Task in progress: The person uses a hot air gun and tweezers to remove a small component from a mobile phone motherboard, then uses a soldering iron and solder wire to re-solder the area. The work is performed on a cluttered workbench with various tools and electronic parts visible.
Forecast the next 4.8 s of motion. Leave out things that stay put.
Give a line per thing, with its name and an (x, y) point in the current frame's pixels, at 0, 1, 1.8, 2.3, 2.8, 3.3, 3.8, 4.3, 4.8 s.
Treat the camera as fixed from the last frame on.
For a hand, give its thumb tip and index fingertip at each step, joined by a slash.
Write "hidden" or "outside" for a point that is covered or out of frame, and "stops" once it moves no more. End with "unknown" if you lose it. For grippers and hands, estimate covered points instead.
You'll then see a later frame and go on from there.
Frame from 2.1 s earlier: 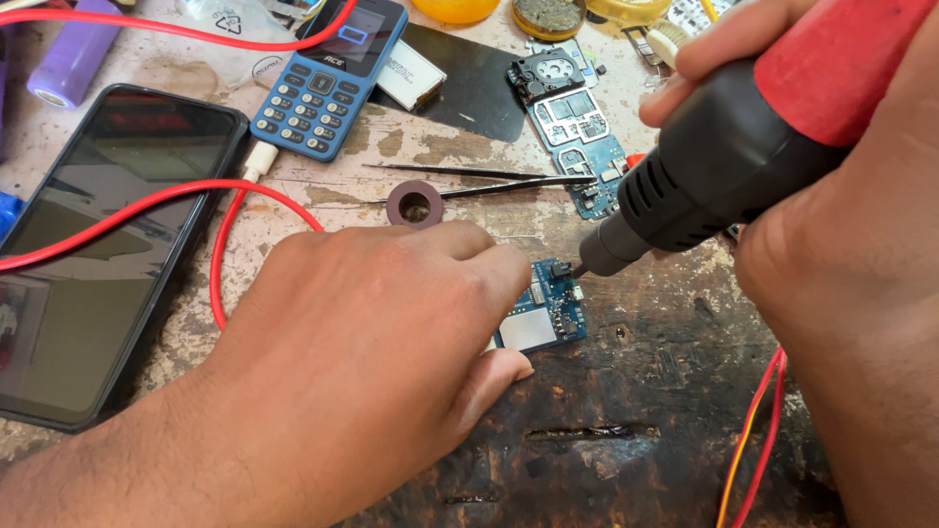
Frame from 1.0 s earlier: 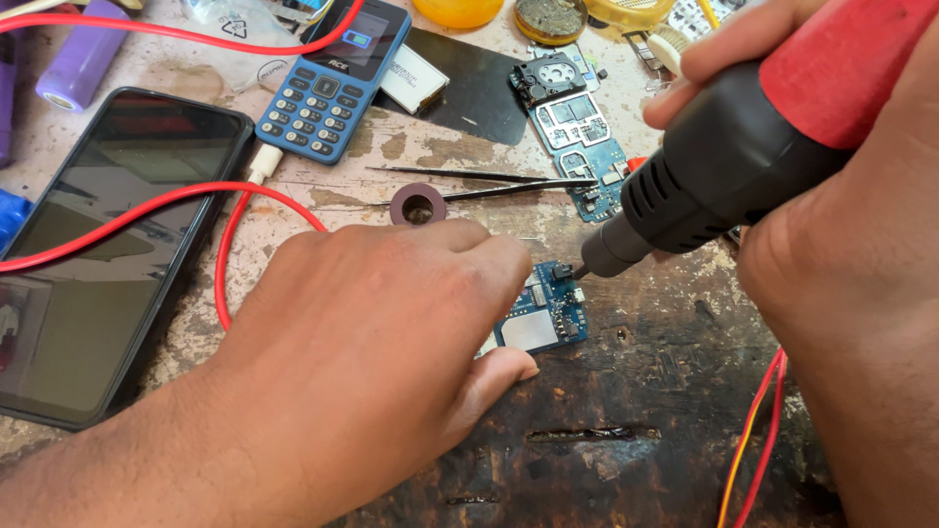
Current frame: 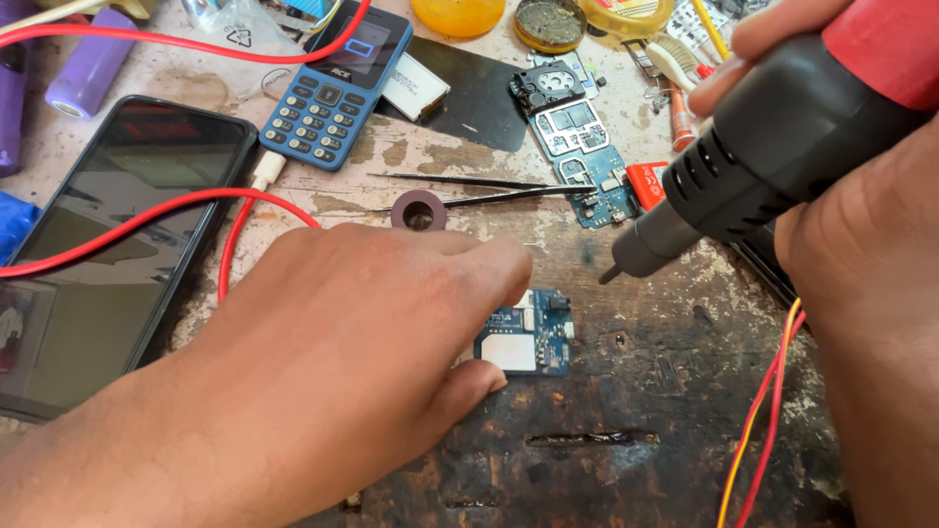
red and black hot air gun: (800, 132) (801, 179) (803, 182) (772, 185) (777, 185) (774, 185) (775, 180) (793, 181) (800, 195)
blue phone motherboard with white label: (491, 334) (465, 328) stops
left hand: (490, 383)/(481, 307) (471, 244)/(476, 216) (412, 230)/(457, 156) (433, 242)/(482, 155) (429, 142)/(455, 122) (422, 151)/(457, 125) (426, 146)/(461, 127) (390, 156)/(412, 124) (441, 209)/(429, 136)
right hand: (816, 83)/(764, 108) (749, 100)/(758, 100) (793, 90)/(766, 121) (806, 84)/(765, 124) (829, 79)/(766, 124) (846, 79)/(761, 124) (870, 75)/(759, 124) (852, 25)/(772, 96) (816, 63)/(784, 106)

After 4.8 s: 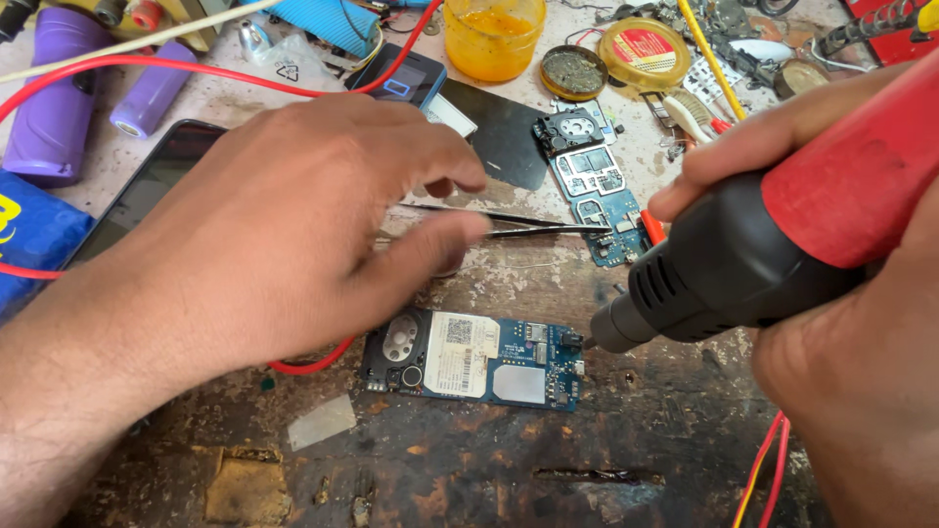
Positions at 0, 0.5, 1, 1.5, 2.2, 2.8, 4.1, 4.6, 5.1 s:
red and black hot air gun: (763, 246) (762, 240) (752, 232) (749, 232) (756, 246) (759, 244) (753, 238) (745, 237) (761, 233)
metal tweezers: (511, 224) (511, 224) (511, 224) (511, 224) (511, 224) hidden (418, 239) (468, 176) (465, 201)
maroon solder wire spool: (445, 260) (436, 242) (441, 246) (441, 246) (441, 246) (441, 246) hidden hidden hidden
left hand: (454, 242)/(448, 179) (438, 292)/(448, 236) (428, 212)/(461, 173) (431, 207)/(458, 176) (466, 203)/(469, 171) (518, 170)/(523, 155) (473, 286)/(477, 247) (499, 198)/(491, 161) (501, 239)/(481, 193)
right hand: (767, 140)/(750, 171) (787, 118)/(744, 166) (795, 122)/(738, 167) (806, 117)/(731, 168) (811, 125)/(737, 179) (901, 141)/(744, 200) (772, 154)/(733, 188) (739, 156)/(720, 183) (829, 200)/(744, 196)

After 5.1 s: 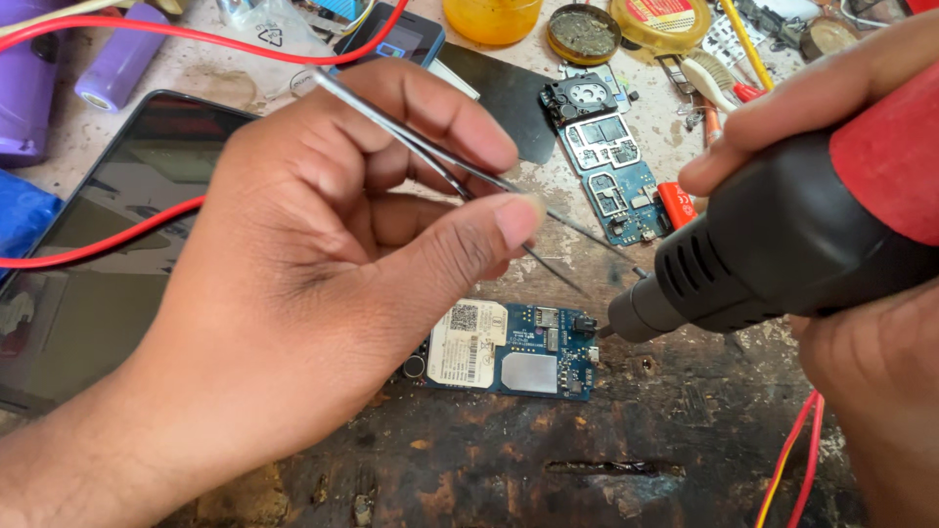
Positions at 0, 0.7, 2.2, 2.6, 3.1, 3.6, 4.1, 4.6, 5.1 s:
red and black hot air gun: (810, 217) (821, 225) (823, 227) (819, 227) (822, 228) (819, 229) (818, 227) (815, 226) (854, 214)
metal tweezers: (469, 179) (471, 201) (502, 236) stops
left hand: (509, 222)/(486, 168) (504, 235)/(459, 164) (540, 276)/(497, 219) (539, 275)/(497, 221) (541, 283)/(496, 221) (539, 279)/(499, 220) (541, 280)/(502, 222) (543, 283)/(503, 225) (547, 285)/(505, 218)
right hand: (908, 179)/(786, 174) (816, 164)/(770, 169) (855, 191)/(777, 177) (849, 162)/(778, 171) (807, 166)/(786, 185) (841, 194)/(796, 189) (870, 201)/(797, 178) (920, 211)/(801, 170) outside/(811, 159)

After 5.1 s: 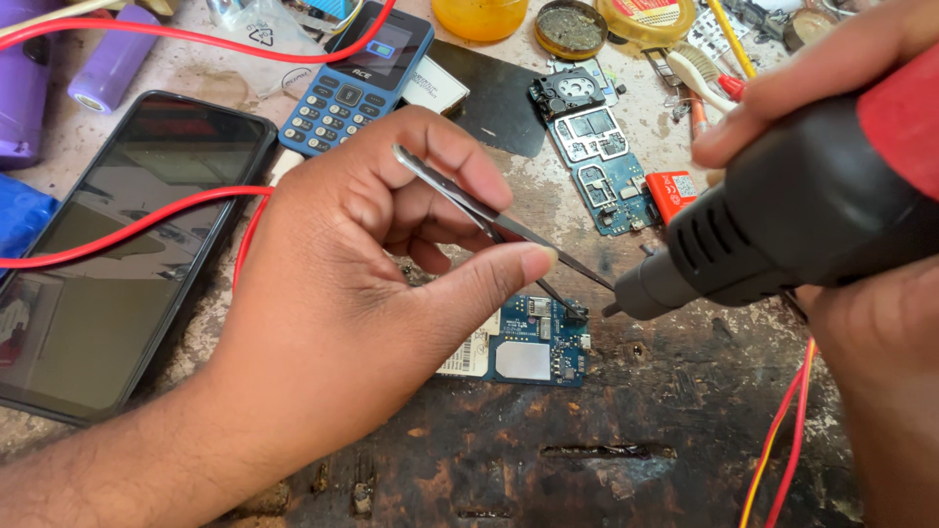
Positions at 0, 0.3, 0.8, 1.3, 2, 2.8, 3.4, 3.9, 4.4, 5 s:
red and black hot air gun: (829, 191) (855, 177) (925, 167) (938, 206) hidden hidden hidden hidden hidden hidden
metal tweezers: (499, 226) (499, 231) (507, 240) (509, 254) (513, 256) stops
left hand: (537, 270)/(493, 206) (538, 271)/(497, 212) (538, 281)/(495, 220) (540, 292)/(500, 238) (548, 294)/(506, 238) (550, 296)/(511, 239) (550, 296)/(511, 240) (549, 298)/(511, 242) stops
right hand: outside/(790, 141) outside/(803, 133) (907, 110)/(849, 117) outside/(866, 141) unknown

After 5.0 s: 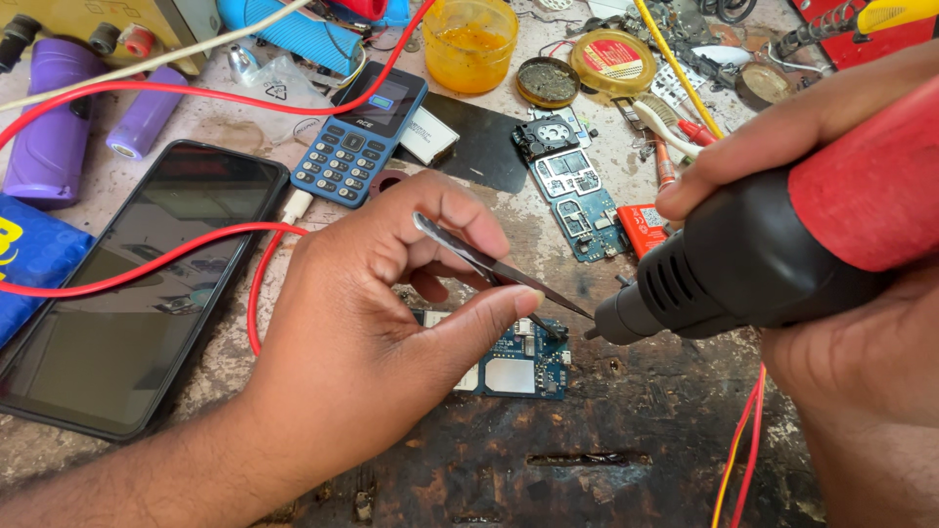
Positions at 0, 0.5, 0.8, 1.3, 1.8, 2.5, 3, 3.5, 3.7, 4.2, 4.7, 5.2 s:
red and black hot air gun: hidden (781, 243) (781, 243) (780, 243) (779, 245) (778, 241) (778, 242) (748, 245) (758, 236) (746, 238) (741, 237) (736, 239)
metal tweezers: (499, 271) (499, 272) (500, 270) (500, 270) (500, 270) (501, 269) (498, 266) (472, 242) (485, 259) (490, 262) stops
left hand: (530, 307)/(497, 260) (530, 308)/(498, 258) (531, 307)/(498, 256) (531, 306)/(498, 259) (531, 304)/(498, 258) (531, 305)/(499, 256) (529, 300)/(496, 252) (509, 277)/(477, 226) (519, 290)/(490, 240) (523, 298)/(495, 251) stops

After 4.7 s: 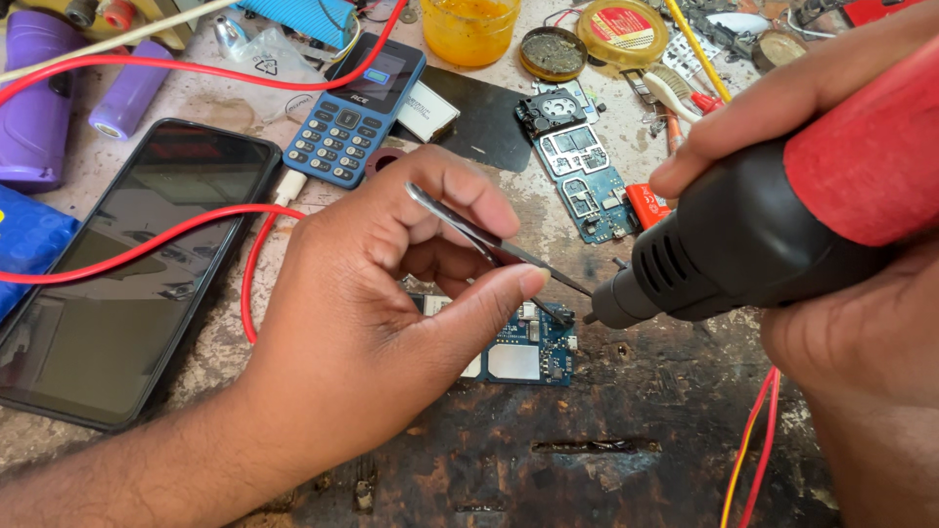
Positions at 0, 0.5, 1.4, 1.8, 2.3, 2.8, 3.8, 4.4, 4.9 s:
right hand: (765, 164)/(733, 175) (783, 162)/(737, 169) (913, 134)/(740, 181) outside/(753, 196) outside/(731, 179) outside/(739, 195) outside/(736, 186) outside/(739, 190) outside/(748, 194)

